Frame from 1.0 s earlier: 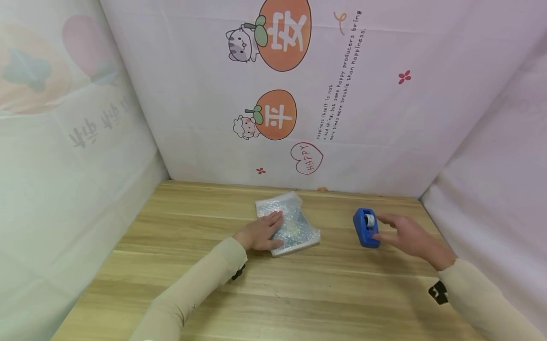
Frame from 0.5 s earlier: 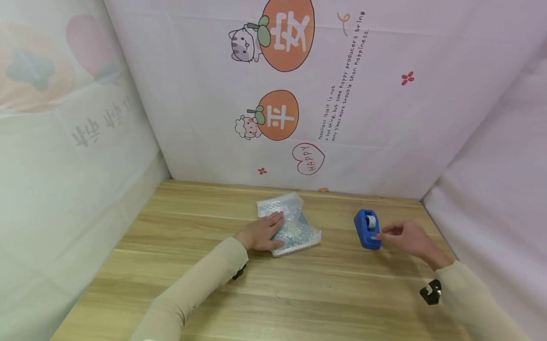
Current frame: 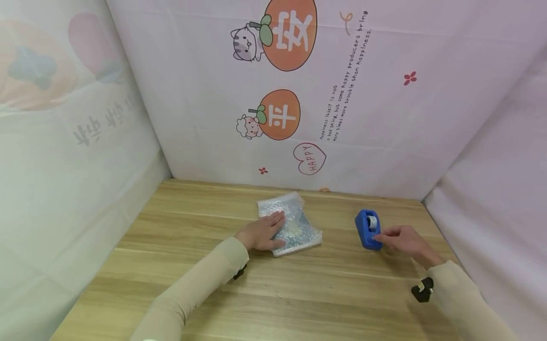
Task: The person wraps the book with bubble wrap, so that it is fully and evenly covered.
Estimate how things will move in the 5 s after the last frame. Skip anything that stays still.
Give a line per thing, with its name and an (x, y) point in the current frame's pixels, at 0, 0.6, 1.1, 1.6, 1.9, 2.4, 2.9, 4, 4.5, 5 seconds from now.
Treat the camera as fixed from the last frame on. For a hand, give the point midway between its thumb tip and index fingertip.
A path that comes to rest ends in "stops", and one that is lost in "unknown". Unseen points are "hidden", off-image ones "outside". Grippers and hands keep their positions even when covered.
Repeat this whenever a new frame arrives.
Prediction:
right hand: (383, 238) (386, 241) (385, 237) (385, 234) (383, 237) (384, 241) (387, 247) (385, 250) (385, 252) (388, 255)

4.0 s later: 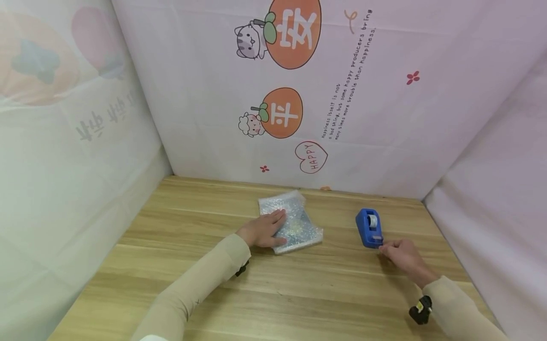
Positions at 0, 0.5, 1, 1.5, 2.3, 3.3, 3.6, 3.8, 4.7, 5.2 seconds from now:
small piece of clear tape: (379, 245) (378, 246) (380, 248) (382, 254) (330, 240) (297, 228) stops
right hand: (386, 249) (385, 250) (389, 254) (386, 256) (340, 241) (306, 229) (305, 229) stops

